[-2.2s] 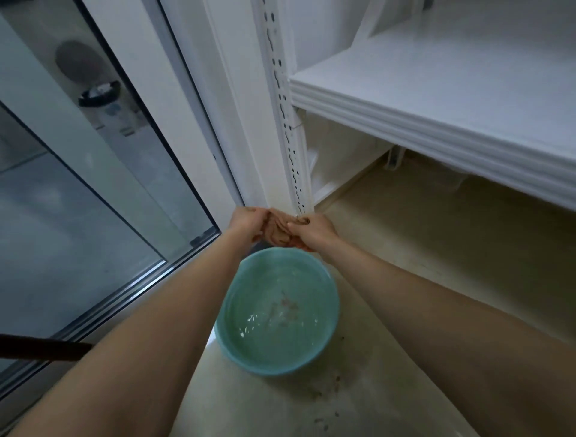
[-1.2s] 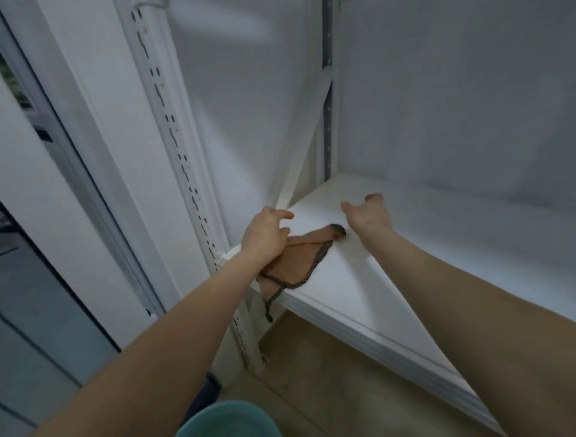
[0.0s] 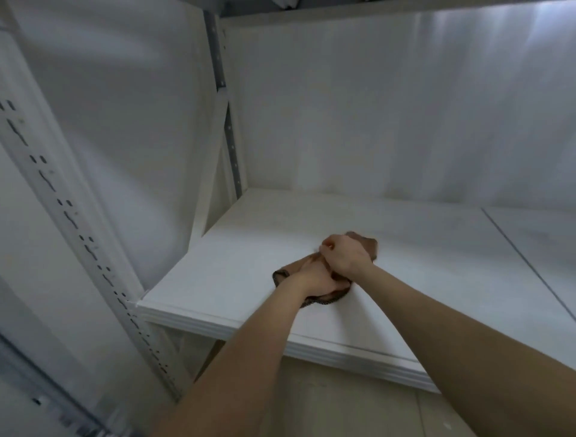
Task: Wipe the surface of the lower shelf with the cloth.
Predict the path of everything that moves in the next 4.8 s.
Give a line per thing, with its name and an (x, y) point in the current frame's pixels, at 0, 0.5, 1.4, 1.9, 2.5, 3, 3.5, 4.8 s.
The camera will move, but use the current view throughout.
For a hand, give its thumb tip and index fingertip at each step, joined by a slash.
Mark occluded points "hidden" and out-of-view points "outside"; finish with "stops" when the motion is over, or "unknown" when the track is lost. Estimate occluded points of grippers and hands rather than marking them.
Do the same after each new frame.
brown cloth with dark trim: (322, 270) (299, 258) (290, 228) (272, 222) (255, 262) (362, 246) (252, 278) (311, 202)
left hand: (345, 278)/(339, 258) (316, 267)/(303, 242) (246, 250)/(233, 235) (246, 250)/(231, 236) (242, 236)/(243, 221) (259, 246)/(261, 236) (246, 249)/(252, 247) (251, 229)/(247, 229)
right hand: (324, 242)/(326, 249) (310, 253)/(300, 248) (277, 226)/(281, 221) (264, 221)/(270, 217) (234, 268)/(237, 248) (332, 249)/(350, 231) (242, 283)/(240, 257) (293, 209)/(294, 205)

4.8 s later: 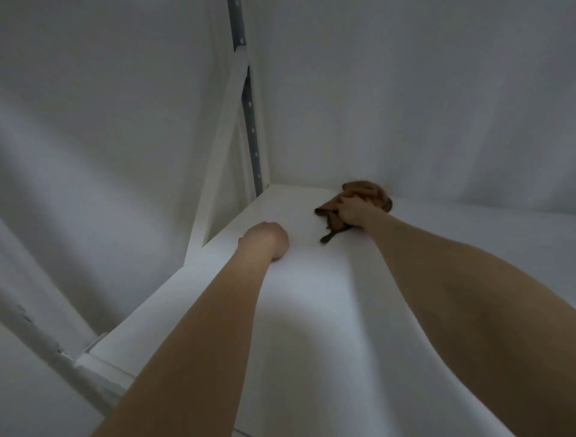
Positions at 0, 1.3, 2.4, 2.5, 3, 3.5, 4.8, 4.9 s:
brown cloth with dark trim: (355, 205) (506, 293) (478, 313) (508, 334) (430, 280) outside outside outside
left hand: (271, 240)/(266, 239) (473, 305)/(460, 294) (518, 300)/(485, 280) (563, 322)/(529, 299) (468, 297)/(453, 265) outside outside outside
right hand: (330, 214)/(330, 208) (476, 290)/(473, 277) (495, 259)/(479, 252) (524, 263)/(507, 257) outside outside outside outside

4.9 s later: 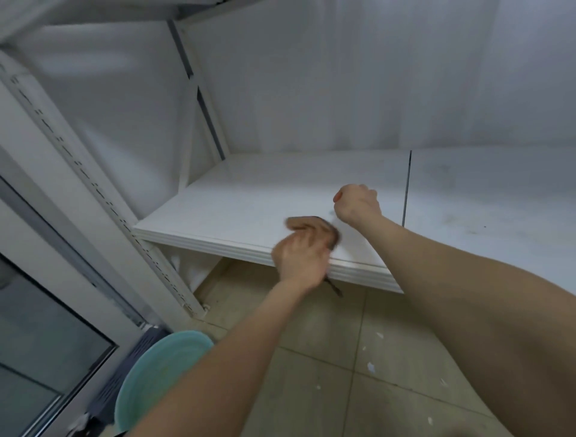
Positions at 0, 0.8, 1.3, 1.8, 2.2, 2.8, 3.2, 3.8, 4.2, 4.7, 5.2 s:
brown cloth with dark trim: (311, 239) (366, 228) (320, 200) (370, 175) (346, 162) (389, 180) (370, 209) (352, 239) (450, 257) (337, 230) (523, 249)
left hand: (324, 243)/(325, 229) (397, 220)/(398, 221) (334, 192)/(323, 182) (391, 170)/(392, 161) (370, 150)/(360, 147) (404, 181)/(412, 171) (385, 213)/(392, 199) (357, 245)/(351, 228) (494, 265)/(479, 238) (362, 222)/(342, 211) (575, 260)/(565, 241)
right hand: (347, 200)/(342, 195) (406, 203)/(396, 202) (393, 176)/(395, 173) (404, 153)/(404, 153) (430, 150)/(431, 145) (434, 164)/(432, 162) (408, 183)/(405, 182) (418, 199)/(404, 194) (474, 189)/(459, 185) (492, 194)/(474, 189) (544, 187)/(527, 184)

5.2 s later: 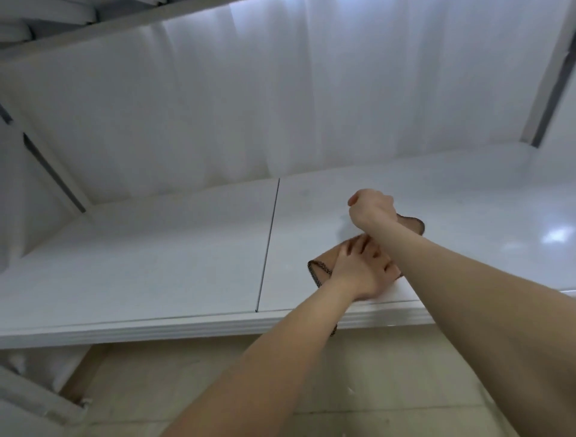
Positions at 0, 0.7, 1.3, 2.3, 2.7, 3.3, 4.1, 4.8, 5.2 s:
brown cloth with dark trim: (362, 259) (388, 281) (241, 226) (310, 222) (347, 242) (348, 215) (266, 215) (313, 185) (362, 182)
left hand: (393, 262)/(389, 246) (408, 283)/(398, 284) (256, 214)/(236, 212) (332, 221)/(324, 207) (357, 218)/(364, 232) (342, 176)/(346, 180) (291, 205)/(270, 195) (329, 180)/(328, 175) (391, 188)/(388, 173)
right hand: (364, 203)/(356, 201) (367, 205)/(359, 203) (353, 201)/(350, 194) (366, 205)/(364, 200) (385, 201)/(379, 205) (354, 190)/(357, 184) (327, 182)/(320, 172) (372, 168)/(367, 159) (399, 172)/(397, 168)

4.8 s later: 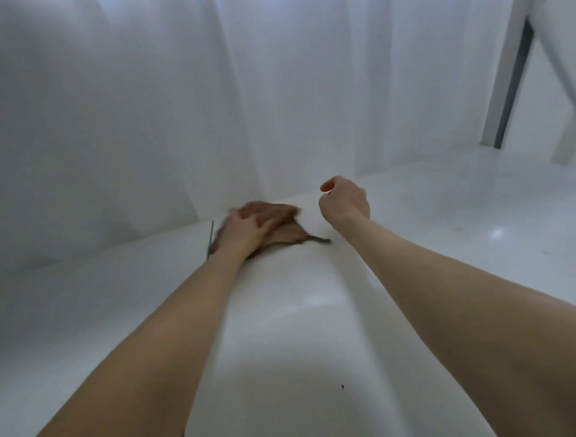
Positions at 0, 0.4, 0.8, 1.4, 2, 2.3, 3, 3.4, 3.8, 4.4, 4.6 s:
brown cloth with dark trim: (259, 227) (323, 215) (275, 263) (335, 383) (500, 422) outside outside outside (375, 420) (425, 331) (450, 301)
left hand: (280, 218)/(277, 211) (363, 219)/(353, 199) (306, 256)/(284, 238) (381, 372)/(359, 317) outside/(446, 378) outside/(290, 405) outside outside (451, 405)/(416, 357) (462, 319)/(418, 265) (512, 304)/(474, 257)
right hand: (335, 197)/(325, 184) (371, 198)/(365, 193) (372, 215)/(359, 202) (357, 284)/(339, 278) (368, 295)/(339, 287) (318, 316)/(299, 303) (145, 397)/(141, 376) (199, 376)/(189, 354) (367, 357)/(376, 363) (439, 271)/(421, 271) (477, 249)/(466, 258)

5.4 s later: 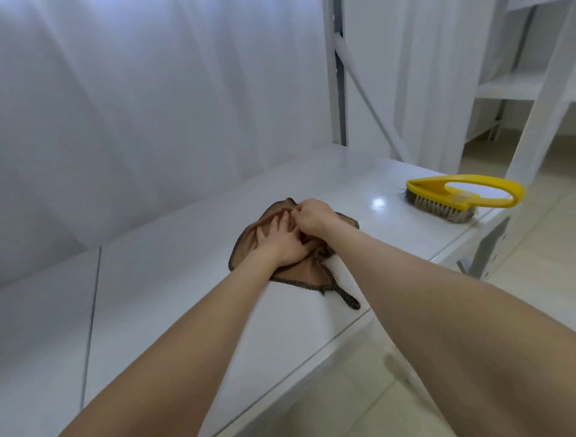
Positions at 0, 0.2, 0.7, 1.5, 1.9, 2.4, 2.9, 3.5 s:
brown cloth with dark trim: (290, 246) (310, 236) (295, 225) (318, 230) (323, 227) (327, 185) (292, 182) (295, 223)
left hand: (318, 238)/(303, 213) (356, 232)/(335, 207) (310, 219)/(293, 206) (343, 229)/(340, 219) (271, 216)/(270, 206) (265, 216)/(241, 214) (265, 217)/(241, 214) (264, 207)/(268, 209)
right hand: (296, 211)/(297, 216) (339, 182)/(334, 174) (337, 194)/(338, 186) (336, 199)/(331, 206) (277, 227)/(287, 213) (289, 178)/(298, 169) (268, 176)/(277, 168) (263, 232)/(265, 221)

